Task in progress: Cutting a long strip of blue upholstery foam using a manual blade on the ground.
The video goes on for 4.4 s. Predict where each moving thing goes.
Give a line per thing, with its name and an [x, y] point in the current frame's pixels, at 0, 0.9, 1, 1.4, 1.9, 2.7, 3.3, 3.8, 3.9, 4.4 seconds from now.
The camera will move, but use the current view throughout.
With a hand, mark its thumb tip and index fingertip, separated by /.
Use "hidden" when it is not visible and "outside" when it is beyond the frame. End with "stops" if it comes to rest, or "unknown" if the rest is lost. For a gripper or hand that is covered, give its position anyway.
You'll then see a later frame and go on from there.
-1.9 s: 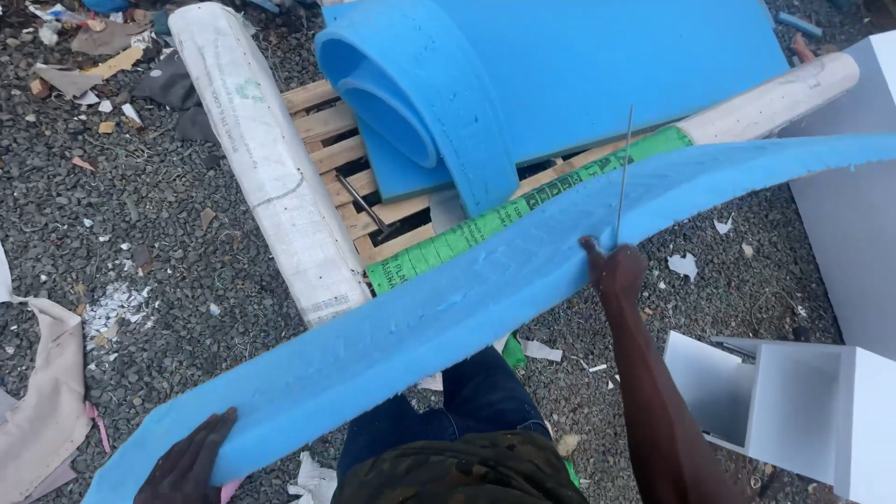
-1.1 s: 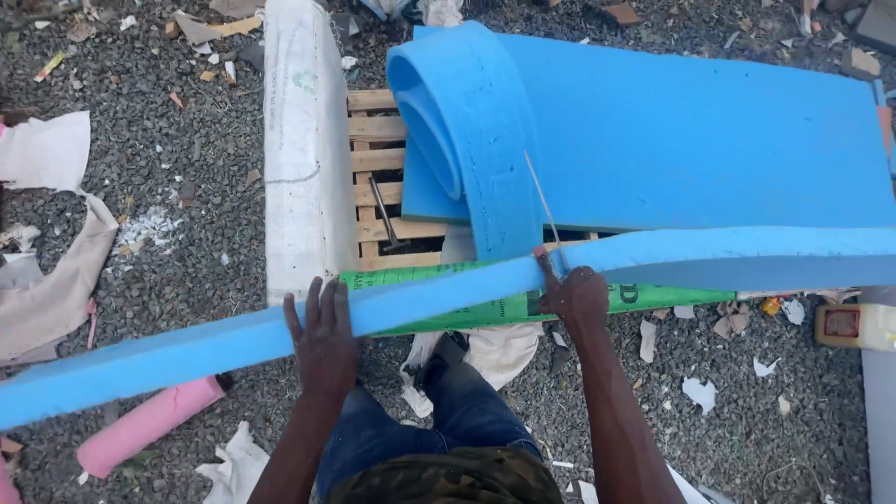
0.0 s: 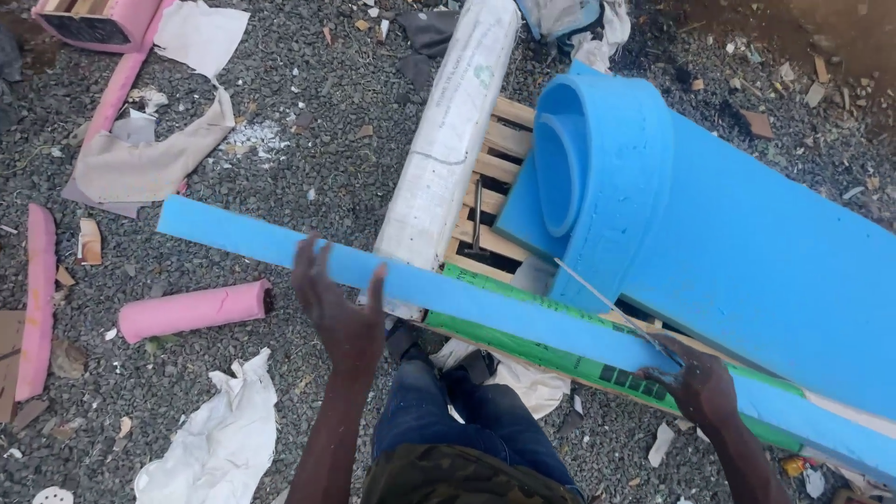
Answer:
long blue foam strip: [539, 322] [365, 293] [369, 292] [387, 295] [396, 298] [396, 305] [420, 313] [429, 319] [430, 319] [435, 312]
long thin knife: [623, 316] [232, 196] [216, 191] [204, 200] [185, 203] [216, 215] [279, 234] [304, 244] [298, 243] [303, 236]
left hand: [385, 270]/[331, 244] [282, 228]/[211, 228] [275, 232]/[209, 233] [235, 252]/[194, 236] [183, 222]/[172, 214] [186, 225]/[174, 214] [191, 226]/[180, 215] [193, 229]/[184, 220] [192, 229]/[185, 220] [196, 214]/[191, 211]
right hand: [642, 376]/[654, 339] [294, 225]/[276, 208] [282, 218]/[261, 202] [263, 216]/[271, 222] [252, 218]/[251, 219] [268, 231]/[297, 243] [320, 241]/[339, 254] [338, 253]/[353, 258] [327, 250]/[336, 246] [323, 237]/[337, 244]

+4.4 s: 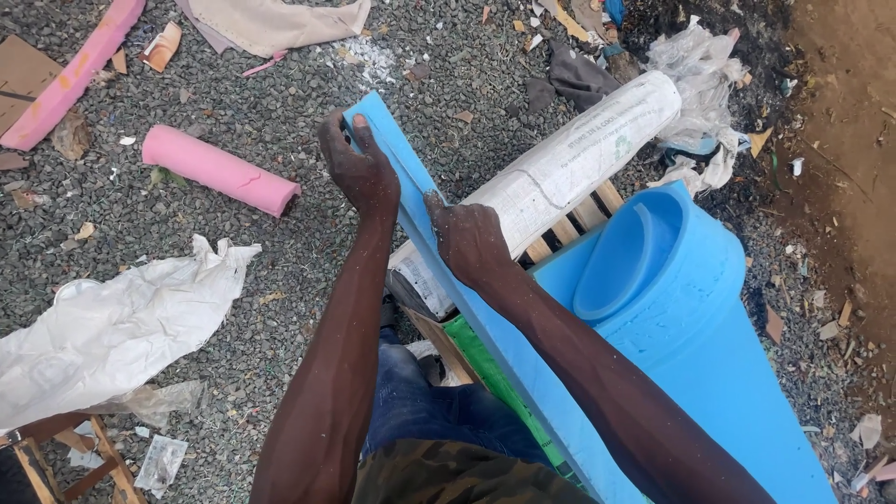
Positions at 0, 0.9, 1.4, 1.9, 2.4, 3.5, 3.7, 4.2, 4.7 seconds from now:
long blue foam strip: [501, 340] [483, 290] [493, 303] [522, 340] [520, 348] [564, 416] [571, 422] [572, 435] [571, 433]
long thin knife: [424, 196] [484, 286] [490, 296] [524, 363] [521, 366] [568, 424] [564, 428] [573, 415] [573, 422]
left hand: [352, 117]/[343, 108] [395, 134]/[384, 125] [466, 242]/[474, 229] [478, 256]/[477, 242] [491, 307]/[500, 290] [510, 327]/[519, 316] [556, 391]/[565, 387] [553, 398]/[554, 395] [539, 403]/[551, 394]
right hand: [443, 210]/[447, 221] [500, 332]/[494, 305] [513, 328]/[500, 308] [547, 400]/[536, 373] [547, 402]/[534, 369] [590, 454]/[574, 430] [584, 448]/[569, 427] [594, 430]/[584, 420] [590, 433]/[583, 426]

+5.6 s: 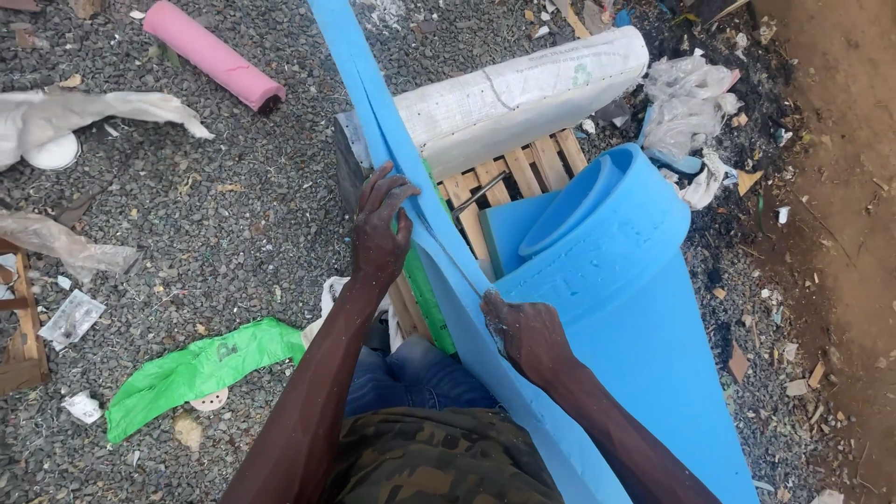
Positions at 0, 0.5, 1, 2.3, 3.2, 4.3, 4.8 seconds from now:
long blue foam strip: [455, 280] [449, 279] [451, 284] [451, 270] [473, 310] [481, 375] [504, 410]
long thin knife: [479, 294] [466, 272] [459, 267] [457, 273] [500, 364] [536, 471] [518, 438]
left hand: [400, 208]/[418, 190] [410, 204]/[414, 191] [414, 234]/[413, 205] [420, 235]/[429, 217] [460, 290]/[461, 271] [441, 320]/[458, 314] [493, 407]/[499, 401]
right hand: [497, 306]/[490, 296] [479, 310]/[483, 318] [474, 311]/[478, 318] [478, 301]/[470, 278] [512, 381]/[507, 365] [545, 501]/[536, 471] [534, 476]/[523, 446]

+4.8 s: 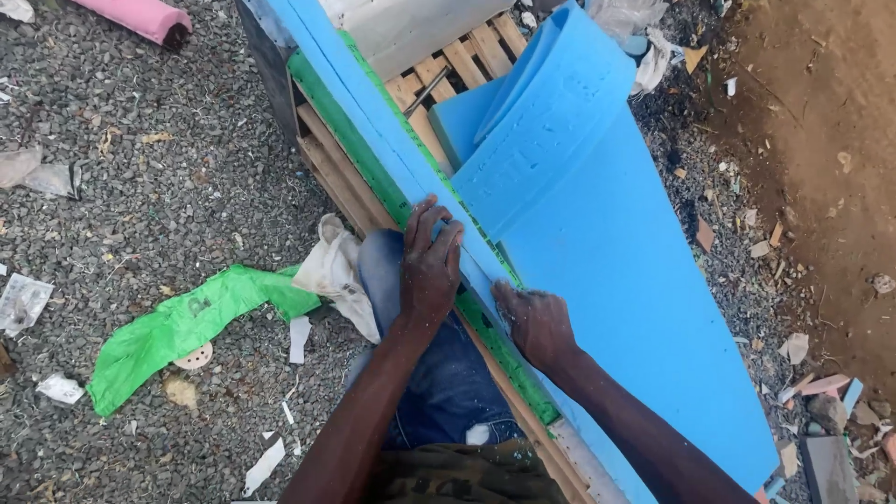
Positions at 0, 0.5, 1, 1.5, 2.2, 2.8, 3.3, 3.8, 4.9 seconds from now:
long blue foam strip: [469, 249] [474, 247] [482, 263] [520, 302] [549, 336] [550, 365] [548, 356] [589, 407] [597, 448]
long thin knife: [490, 283] [522, 316] [557, 385] [542, 345] [584, 385] [621, 463] [599, 428] [643, 486] outside
left hand: [454, 238]/[459, 233] [454, 232]/[478, 217] [459, 238]/[478, 227] [530, 335]/[540, 327] [517, 334]/[548, 319] [596, 409]/[591, 417] [583, 418]/[601, 411] [572, 411]/[605, 399] [657, 501]/outside
right hand: [511, 312]/[496, 289] [541, 341]/[531, 324] [572, 413]/[565, 395] [563, 380]/[554, 356] [605, 417]/[592, 397] [638, 485]/[625, 465] [622, 458]/[610, 434] outside/[655, 489] outside

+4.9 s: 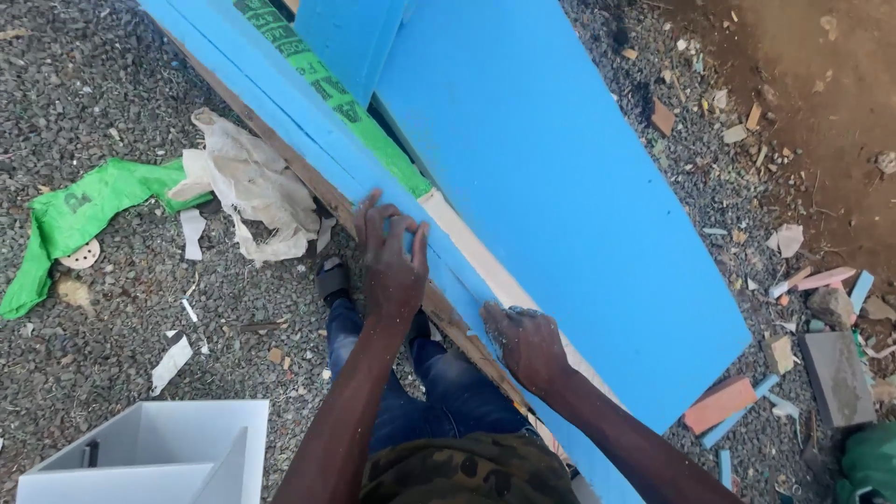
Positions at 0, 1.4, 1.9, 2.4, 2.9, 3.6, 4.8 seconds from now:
long blue foam strip: [357, 175] [385, 151] [356, 174] [342, 187] [364, 179] [451, 241] [473, 278]
long thin knife: [479, 302] [516, 317] [557, 384] [517, 354] [540, 338] [561, 372] [616, 439]
left hand: [423, 220]/[415, 226] [411, 229]/[459, 199] [402, 227]/[361, 213] [481, 277]/[468, 277] [496, 293]/[495, 287] [489, 300]/[509, 283] [533, 360]/[558, 345]
right hand: [502, 319]/[492, 305] [540, 350]/[524, 330] [568, 407]/[556, 386] [545, 376]/[533, 352] [560, 361]/[549, 345] [578, 391]/[568, 371] [625, 454]/[617, 435]

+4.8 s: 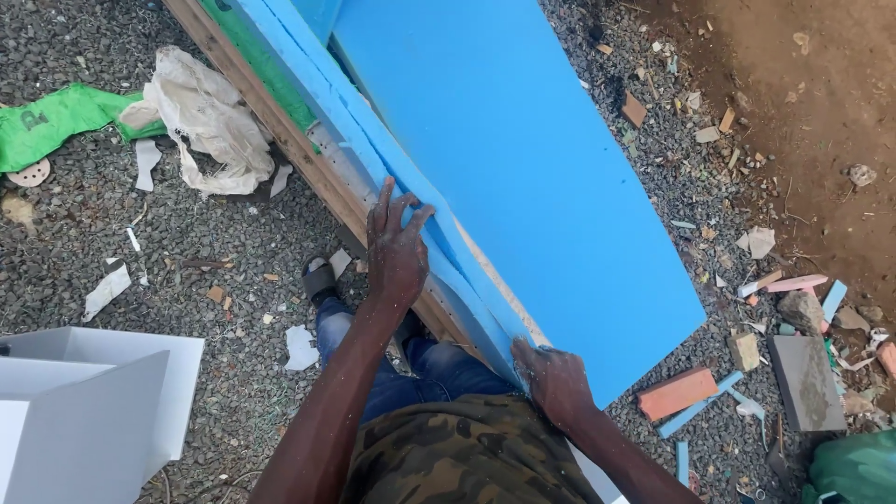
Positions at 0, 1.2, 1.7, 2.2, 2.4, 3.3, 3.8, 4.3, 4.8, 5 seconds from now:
long blue foam strip: [357, 140] [358, 147] [370, 159] [377, 158] [394, 169] [386, 140] [312, 96] [254, 63] [276, 74] [312, 88]
long thin knife: [512, 343] [538, 403] [561, 440] [568, 434] [573, 432] [631, 446] [639, 423] [647, 400] [589, 350] [593, 329]
left hand: [415, 229]/[436, 209] [483, 288]/[466, 276] [465, 308]/[481, 285] [464, 309]/[484, 285] [467, 303]/[487, 278] [484, 302]/[486, 279] [403, 249]/[412, 169] [227, 26]/[254, 12] [241, 7]/outside [275, 30]/[305, 9]
right hand: [521, 358]/[514, 340] [548, 420]/[541, 396] [561, 452]/[561, 428] [568, 465]/[571, 443] [574, 454]/[571, 430] [633, 486]/[628, 490] unknown

